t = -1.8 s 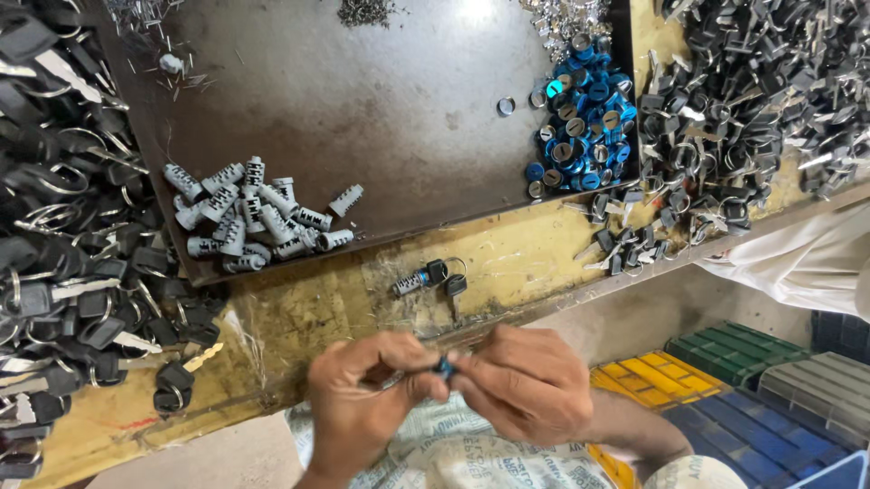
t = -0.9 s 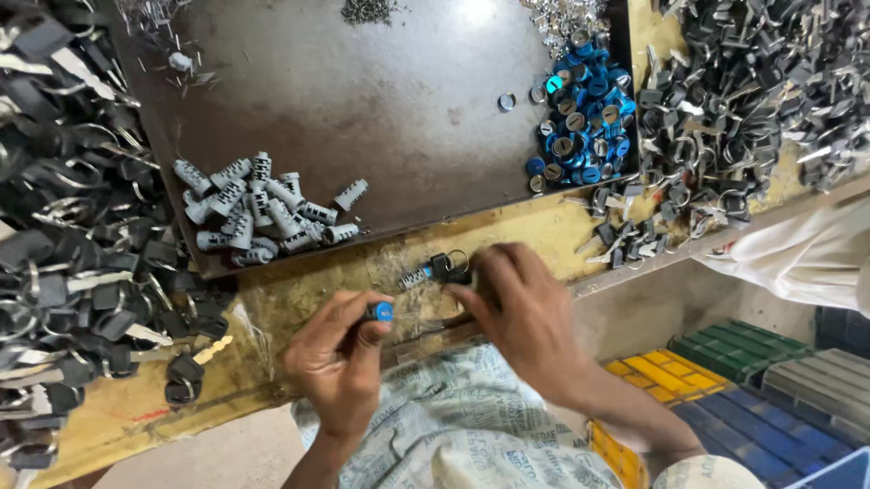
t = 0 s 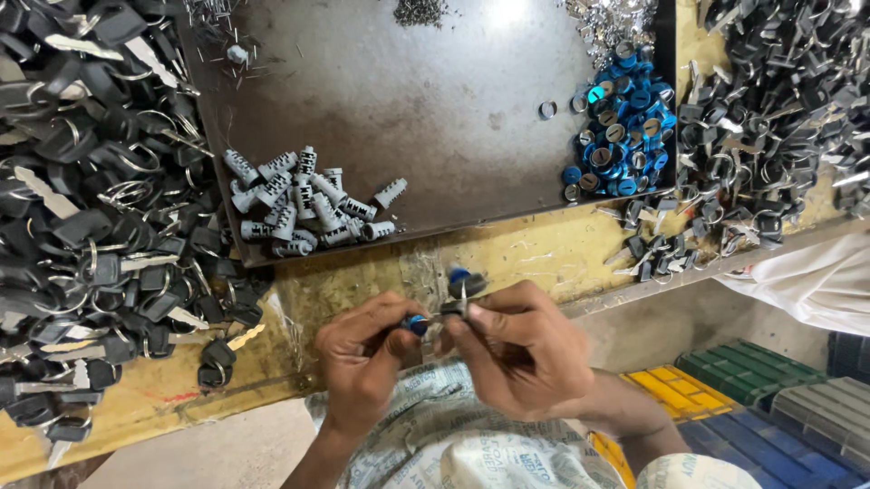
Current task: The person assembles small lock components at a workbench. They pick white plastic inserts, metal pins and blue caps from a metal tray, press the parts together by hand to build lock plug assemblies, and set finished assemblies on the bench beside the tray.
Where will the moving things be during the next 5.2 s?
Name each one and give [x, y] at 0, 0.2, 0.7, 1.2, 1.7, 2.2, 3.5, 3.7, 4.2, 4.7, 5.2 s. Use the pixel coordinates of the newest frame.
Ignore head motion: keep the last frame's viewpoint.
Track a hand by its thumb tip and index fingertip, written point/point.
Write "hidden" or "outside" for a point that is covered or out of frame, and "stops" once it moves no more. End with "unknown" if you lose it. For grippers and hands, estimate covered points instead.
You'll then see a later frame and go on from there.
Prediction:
grey lock plug with blue cap: [457, 278] [426, 302] [443, 281] hidden hidden hidden hidden hidden hidden hidden hidden
pair of black-headed keys on a ring: [462, 297] [449, 314] [449, 307] hidden hidden hidden hidden hidden hidden hidden hidden
left hand: [412, 334]/[423, 319] [417, 336]/[425, 321] [449, 336]/[451, 334] [399, 297]/[405, 321] [395, 292]/[399, 326] [430, 279]/[437, 279] [442, 325]/[457, 333] [437, 322]/[447, 328] [425, 298]/[428, 295] [421, 309]/[433, 302] [436, 310]/[446, 314]
right hand: [455, 323]/[484, 319] [440, 329]/[467, 333] [453, 326]/[471, 321] unknown

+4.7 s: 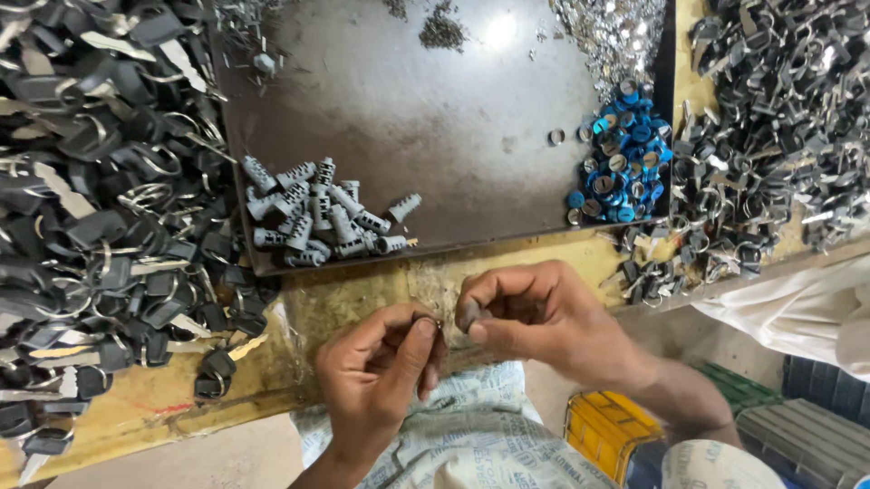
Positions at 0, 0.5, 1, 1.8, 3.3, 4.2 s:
small metal shutter piece: [438, 323] [453, 327] hidden hidden [444, 334] [421, 308]
left hand: [423, 326]/[435, 319] [439, 327]/[447, 331] [414, 316]/[423, 319] [413, 305]/[409, 299] [427, 338]/[441, 326] [410, 313]/[422, 313]
right hand: [478, 326]/[469, 321] [474, 321]/[463, 319] [452, 198]/[443, 191] [345, 52]/[335, 51] [455, 330]/[468, 328] [440, 234]/[426, 201]

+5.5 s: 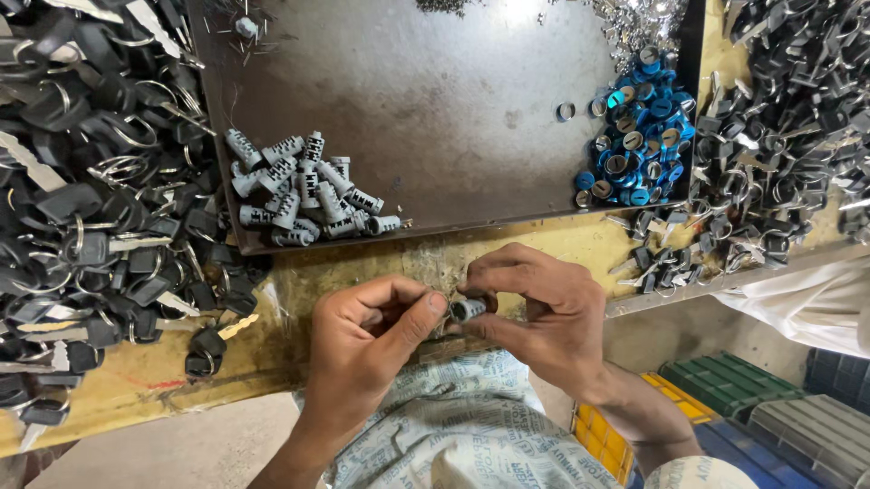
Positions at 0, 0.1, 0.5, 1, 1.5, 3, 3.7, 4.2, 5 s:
grey slotted lock plug: [468, 310] [463, 305] [459, 301] [460, 298] [455, 308] [386, 291] [451, 377] [427, 348] [393, 307]
blue metal cap: hidden hidden hidden hidden hidden [505, 154] [459, 382] [470, 345] [403, 307]
left hand: [437, 303]/[443, 312] [437, 303]/[442, 309] [434, 298]/[435, 307] [441, 296]/[438, 306] [447, 308]/[441, 296] [380, 287]/[377, 283] [460, 371]/[446, 355] [468, 332]/[478, 320] [404, 310]/[402, 290]
right hand: [461, 322]/[468, 284] [459, 320]/[467, 284] [454, 310]/[477, 289] [456, 305]/[479, 289] [449, 320]/[472, 296] [520, 158]/[528, 147] [474, 389]/[467, 354] [477, 349]/[486, 340] [756, 127]/[748, 124]

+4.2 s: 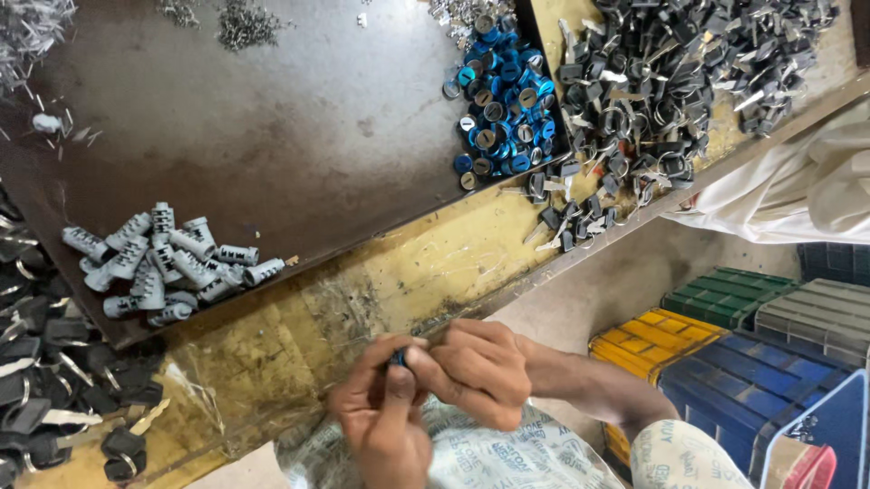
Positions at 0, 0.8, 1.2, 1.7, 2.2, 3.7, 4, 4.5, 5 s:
grey slotted lock plug: [353, 374] [312, 345] [317, 346] [322, 349] hidden hidden hidden [338, 305] [338, 305]
blue metal cap: [400, 357] [329, 339] [336, 342] [342, 342] [373, 311] hidden hidden [366, 288] [366, 288]
pair of black-headed keys on a ring: hidden hidden [387, 312] [386, 343] [387, 301] [379, 263] stops
left hand: [395, 344]/[407, 329] [333, 341]/[331, 321] [335, 339]/[344, 318] [344, 339]/[359, 322] [380, 316]/[370, 297] [366, 311]/[366, 296] [345, 310]/[360, 308] [328, 307]/[330, 305] [333, 324]/[343, 327]
right hand: [414, 357]/[417, 346] [612, 60]/[605, 59] [402, 296]/[397, 304] [400, 339]/[392, 333] [402, 297]/[399, 285] [417, 215]/[404, 215] [383, 286]/[362, 273] [374, 35]/[328, 30] [364, 298]/[353, 296]

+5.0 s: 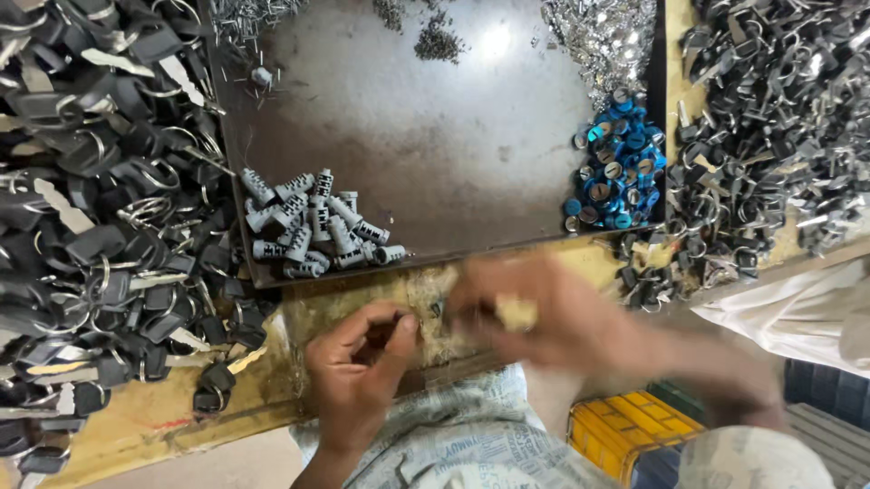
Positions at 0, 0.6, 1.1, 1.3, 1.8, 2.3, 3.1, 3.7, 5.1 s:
grey slotted lock plug: [389, 254] [389, 254] [389, 254] [389, 254] [389, 254] [389, 254] [389, 254] [389, 254] [454, 218]
small metal shutter piece: hidden [449, 332] [443, 319] [430, 318] [416, 291] [420, 293] [434, 319] [433, 318] [390, 309]
left hand: [408, 322]/[414, 327] [438, 331]/[439, 331] [436, 323]/[432, 322] [423, 319]/[425, 326] [416, 299]/[423, 305] [419, 303]/[424, 306] [426, 322]/[438, 312] [419, 325]/[436, 319] [381, 314]/[396, 312]
right hand: [458, 305]/[450, 301] [465, 335]/[458, 333] [453, 325]/[457, 307] [449, 290]/[433, 267] [376, 110]/[343, 93] [383, 104]/[359, 98] [447, 321]/[464, 315] [450, 322]/[456, 313] [452, 225]/[437, 204]

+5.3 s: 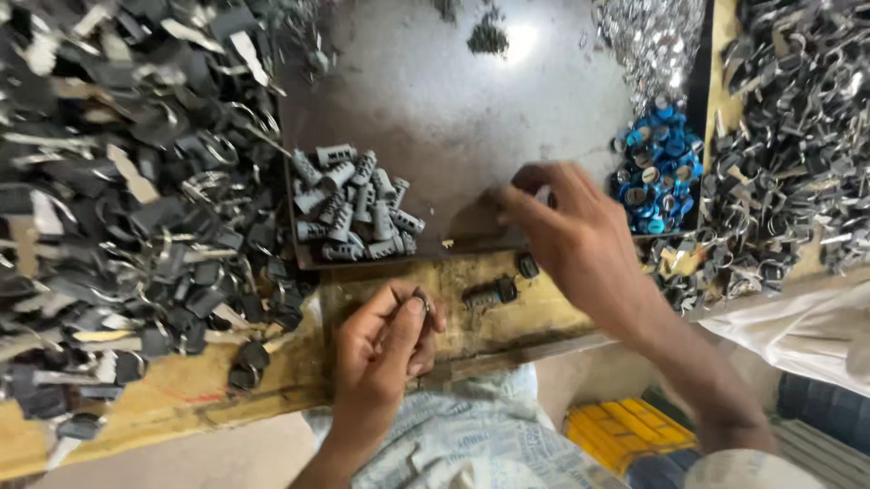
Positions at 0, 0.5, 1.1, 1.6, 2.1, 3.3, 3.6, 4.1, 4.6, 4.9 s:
grey slotted lock plug: [490, 247] [493, 331] [492, 346] [485, 340] [503, 351] [453, 327] [436, 320] [431, 320] [495, 342] [481, 394]
blue metal cap: hidden hidden hidden hidden hidden hidden hidden [559, 164] [493, 340] [478, 399]
small metal shutter piece: [423, 297] [474, 324] [476, 341] hidden hidden hidden hidden hidden hidden hidden
left hand: [416, 308]/[433, 317] [462, 324]/[469, 338] [471, 346]/[464, 360] [463, 338]/[459, 346] [470, 353]/[468, 358] [434, 320]/[436, 315] [422, 311]/[420, 304] [421, 317]/[415, 309] [473, 347]/[475, 344] [472, 391]/[457, 381]
right hand: [519, 209]/[499, 185] [497, 333]/[491, 301] [499, 343]/[482, 321] [485, 351]/[482, 322] [505, 347]/[499, 325] [529, 302]/[524, 285] [619, 142]/[623, 130] [595, 169]/[598, 144] [502, 355]/[512, 333] [483, 420]/[483, 377]

